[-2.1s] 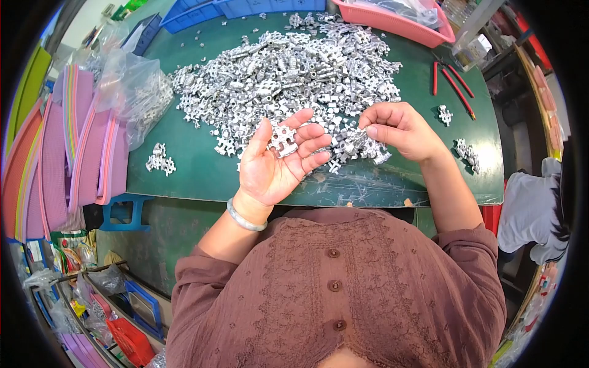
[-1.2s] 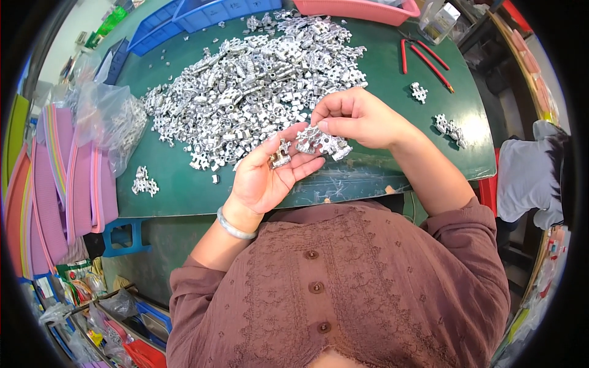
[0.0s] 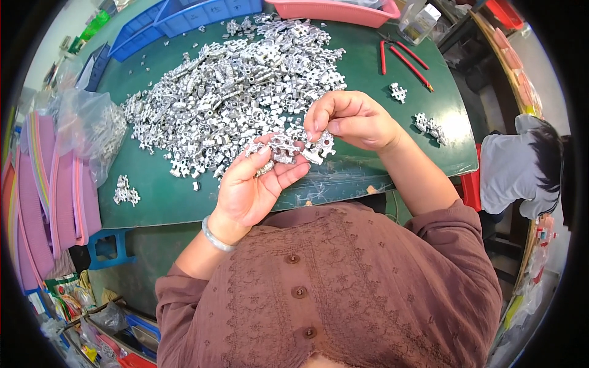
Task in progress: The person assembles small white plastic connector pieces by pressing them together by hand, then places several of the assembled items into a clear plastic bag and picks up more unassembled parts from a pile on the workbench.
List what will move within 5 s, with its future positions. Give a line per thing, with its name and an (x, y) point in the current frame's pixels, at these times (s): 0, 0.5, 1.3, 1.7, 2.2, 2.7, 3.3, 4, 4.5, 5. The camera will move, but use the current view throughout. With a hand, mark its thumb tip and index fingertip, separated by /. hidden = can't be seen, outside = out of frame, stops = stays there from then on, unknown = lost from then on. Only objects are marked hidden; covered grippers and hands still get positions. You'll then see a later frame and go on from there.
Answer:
yellowish silver lattice connector piece: (259, 159) (261, 163) (266, 159) (273, 154) (278, 154) hidden hidden hidden hidden hidden
silver-white lattice connector piece: (283, 148) (290, 149) (293, 142) (305, 139) (290, 136) (297, 130) (294, 128) (328, 100) (382, 86) (382, 93)
silver-white lattice connector piece: (318, 147) (320, 150) (322, 140) (338, 139) (346, 133) (348, 134) (348, 135) (368, 156) (380, 170) (374, 173)
left hand: (263, 148)/(279, 135) (264, 150)/(284, 139) (261, 140)/(289, 133) (250, 127)/(300, 129) (281, 135)/(295, 126) (272, 124)/(287, 111) (290, 142)/(284, 109) (316, 111)/(313, 86) (371, 87)/(367, 79) (363, 91)/(363, 87)
right hand: (336, 128)/(322, 129) (333, 134)/(311, 130) (330, 124)/(306, 117) (320, 115)/(308, 113) (325, 108)/(322, 109) (325, 110)/(323, 111) (326, 111)/(324, 112) (347, 133)/(345, 129) (402, 162)/(401, 162) (397, 162)/(398, 162)

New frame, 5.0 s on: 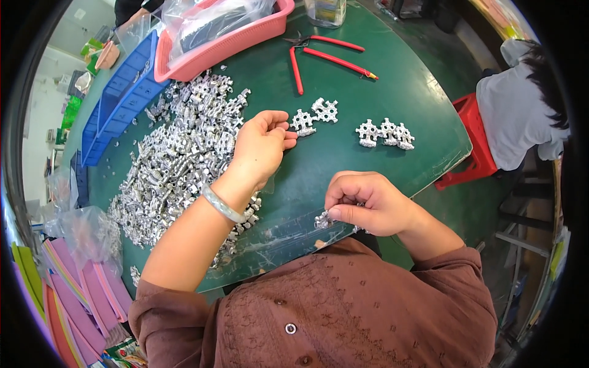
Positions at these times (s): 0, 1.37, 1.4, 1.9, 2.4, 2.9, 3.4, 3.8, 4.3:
yellowish silver lattice connector piece: hidden (222, 216) (220, 218) (199, 228) (193, 226) (191, 227) (192, 243) (188, 245) (186, 259)
silver-white lattice connector piece: (324, 219) (257, 206) (254, 206) (225, 215) (221, 210) (225, 209) (218, 225) (223, 267) (233, 262)
left hand: (284, 129)/(288, 119) (215, 219)/(226, 207) (213, 220)/(222, 208) (180, 229)/(201, 216) (178, 229)/(195, 216) (186, 232)/(192, 216) (174, 225)/(188, 228) (170, 227)/(192, 221) (169, 244)/(185, 231)
right hand: (333, 214)/(334, 212) (241, 190)/(228, 184) (238, 192)/(226, 186) (224, 215)/(198, 202) (214, 210)/(199, 198) (220, 210)/(206, 199) (218, 224)/(205, 225) (219, 209)/(207, 209) (256, 265)/(249, 256)

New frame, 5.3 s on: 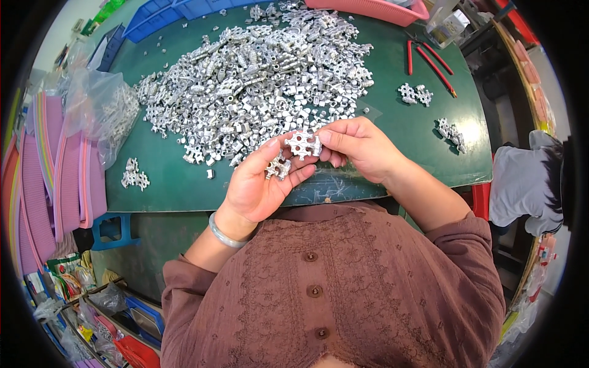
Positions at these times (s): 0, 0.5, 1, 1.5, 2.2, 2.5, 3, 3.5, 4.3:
yellowish silver lattice connector piece: (278, 167) (281, 165) (296, 162) (306, 161) (308, 156) (290, 158) (273, 169) (277, 172) (284, 169)
silver-white lattice connector piece: (304, 144) (300, 141) (315, 139) (325, 141) (445, 128) (455, 140) hidden hidden hidden
left hand: (271, 139)/(297, 134) (276, 135)/(298, 134) (296, 130)/(311, 133) (308, 128)/(322, 136) (309, 127)/(330, 136) (290, 129)/(310, 136) (270, 144)/(289, 142) (279, 146)/(293, 145) (293, 146)/(305, 138)
right hand: (320, 134)/(314, 147) (322, 131)/(320, 148) (336, 135)/(334, 152) (345, 138)/(341, 153) (456, 135)/(448, 137) (466, 141)/(472, 154) (348, 129)/(347, 121) (356, 142)/(356, 143) (348, 135)/(345, 131)

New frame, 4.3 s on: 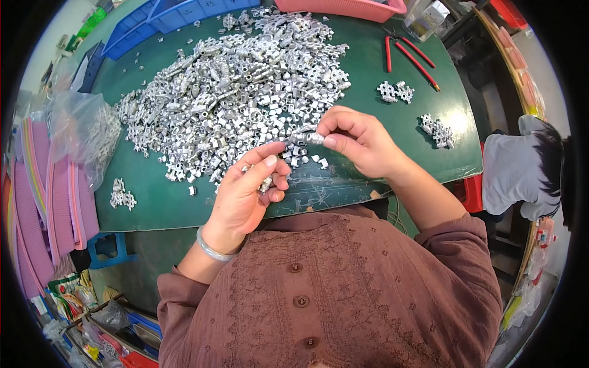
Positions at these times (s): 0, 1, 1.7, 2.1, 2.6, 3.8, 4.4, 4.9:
yellowish silver lattice connector piece: (262, 181) (252, 161) (256, 160) (256, 161) (257, 160) (265, 167) (267, 164) (267, 161)
silver-white lattice connector piece: (307, 138) (291, 152) (296, 144) (298, 145) (298, 147) (303, 160) (305, 156) (305, 150)
left hand: (270, 158)/(282, 147) (281, 153)/(277, 141) (279, 153)/(282, 130) (279, 152)/(283, 131) (280, 152)/(282, 130) (290, 170)/(293, 133) (295, 170)/(293, 132) (295, 165)/(289, 132)
right hand: (325, 141)/(322, 138) (308, 160)/(301, 145) (310, 161)/(309, 148) (314, 146)/(307, 127) (319, 135)/(306, 135) (323, 154)/(313, 145) (324, 151)/(313, 133) (326, 147)/(312, 125)

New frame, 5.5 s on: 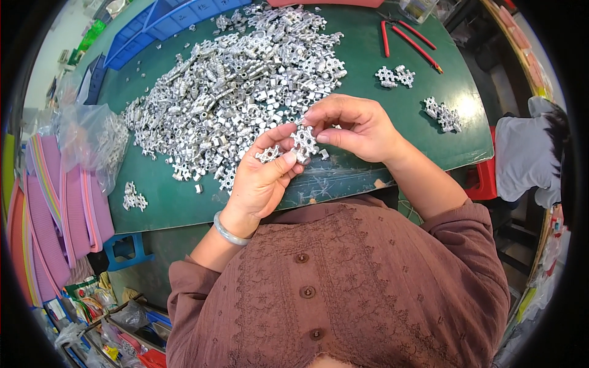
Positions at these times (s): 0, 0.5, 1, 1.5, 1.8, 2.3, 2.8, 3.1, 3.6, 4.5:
yellowish silver lattice connector piece: (269, 155) (281, 167) (270, 156) (289, 158) (292, 157) (283, 155) (251, 170) (249, 175) (247, 177) (249, 155)
silver-white lattice connector piece: (304, 144) (308, 138) (310, 137) (327, 146) (331, 148) (396, 117) (446, 94) stops
left hand: (291, 155)/(291, 128) (286, 144)/(299, 141) (297, 150)/(300, 142) (320, 162)/(306, 148) (320, 163)/(308, 145) (305, 152)/(302, 145) (252, 157)/(259, 151) (249, 159)/(258, 154) (251, 161)/(257, 157) (278, 142)/(278, 129)
right hand: (324, 135)/(309, 118) (321, 124)/(314, 114) (321, 119)/(315, 116) (332, 128)/(325, 125) (336, 133)/(329, 130) (399, 104)/(394, 99) (452, 81)/(449, 74) (343, 112)/(338, 105) (324, 73)/(325, 60) (300, 135)/(285, 102)

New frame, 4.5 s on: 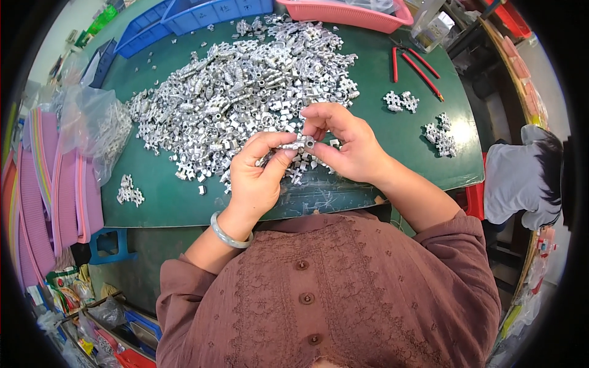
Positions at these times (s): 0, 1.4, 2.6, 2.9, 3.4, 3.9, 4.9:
yellowish silver lattice connector piece: (261, 161) (256, 154) (264, 154) (263, 156) (274, 169) (211, 194) (103, 194)
silver-white lattice connector piece: (299, 144) (294, 147) (296, 145) (297, 148) (297, 151) (225, 186) hidden
left hand: (291, 152)/(292, 140) (276, 146)/(280, 136) (279, 143)/(290, 123) (279, 145)/(292, 127) (265, 143)/(293, 130) (194, 173)/(221, 153) (105, 178)/(94, 176)
right hand: (312, 147)/(304, 114) (312, 155)/(307, 142) (306, 163)/(308, 136) (306, 166)/(310, 140) (306, 168)/(312, 145) (261, 172)/(245, 155) (119, 140)/(109, 130)

